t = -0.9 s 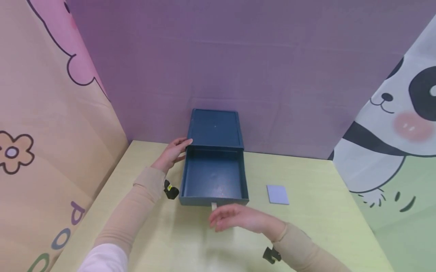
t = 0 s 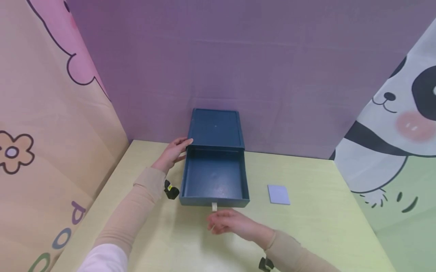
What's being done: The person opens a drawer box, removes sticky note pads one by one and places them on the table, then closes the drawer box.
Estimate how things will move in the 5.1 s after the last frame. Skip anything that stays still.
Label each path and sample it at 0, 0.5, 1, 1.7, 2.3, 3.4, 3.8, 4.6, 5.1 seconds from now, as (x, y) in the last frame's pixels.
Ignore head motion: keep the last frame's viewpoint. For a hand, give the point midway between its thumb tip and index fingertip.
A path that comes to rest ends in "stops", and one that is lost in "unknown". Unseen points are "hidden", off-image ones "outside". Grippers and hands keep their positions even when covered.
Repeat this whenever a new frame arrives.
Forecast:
right hand: (211, 220) (212, 214) (211, 214) (210, 212) (210, 208) (211, 203) (211, 203) (211, 199) (210, 197)

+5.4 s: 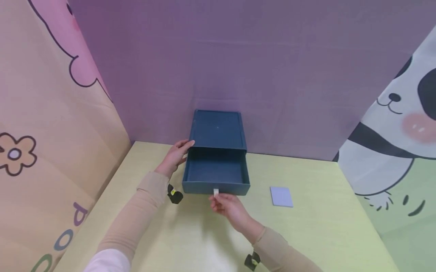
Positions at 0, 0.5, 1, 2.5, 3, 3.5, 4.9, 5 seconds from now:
dark blue drawer with white pull tab: (217, 174) (216, 173) (215, 172) (216, 166) (217, 163) (217, 160) (218, 156) (218, 156)
right hand: (213, 199) (212, 196) (211, 193) (213, 181) (213, 174) (214, 170) (214, 163) (215, 162)

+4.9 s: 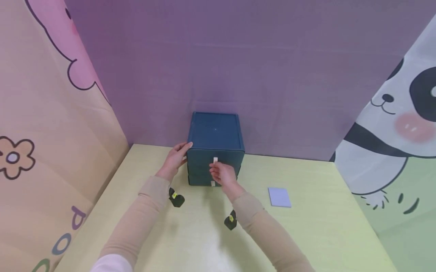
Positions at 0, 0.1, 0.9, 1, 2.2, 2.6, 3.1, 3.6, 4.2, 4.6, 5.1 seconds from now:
dark blue drawer with white pull tab: (207, 171) (207, 171) (207, 171) (207, 171) (207, 171) (207, 171) (207, 171) (207, 171) (216, 169) stops
right hand: (213, 164) (213, 163) (213, 163) (213, 163) (213, 170) (214, 178) (219, 176) (218, 173) (212, 174) stops

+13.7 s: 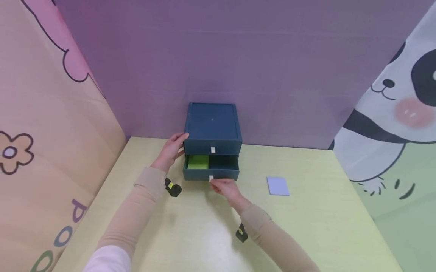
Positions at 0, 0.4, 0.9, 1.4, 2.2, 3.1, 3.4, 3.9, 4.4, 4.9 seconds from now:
dark blue drawer with white pull tab: (211, 168) (211, 169) (211, 170) (211, 170) (211, 173) (211, 176) (212, 178) (211, 179) stops
right hand: (212, 183) (212, 184) (212, 186) (212, 188) (212, 192) (212, 198) (212, 200) (211, 204) (210, 208) (211, 211)

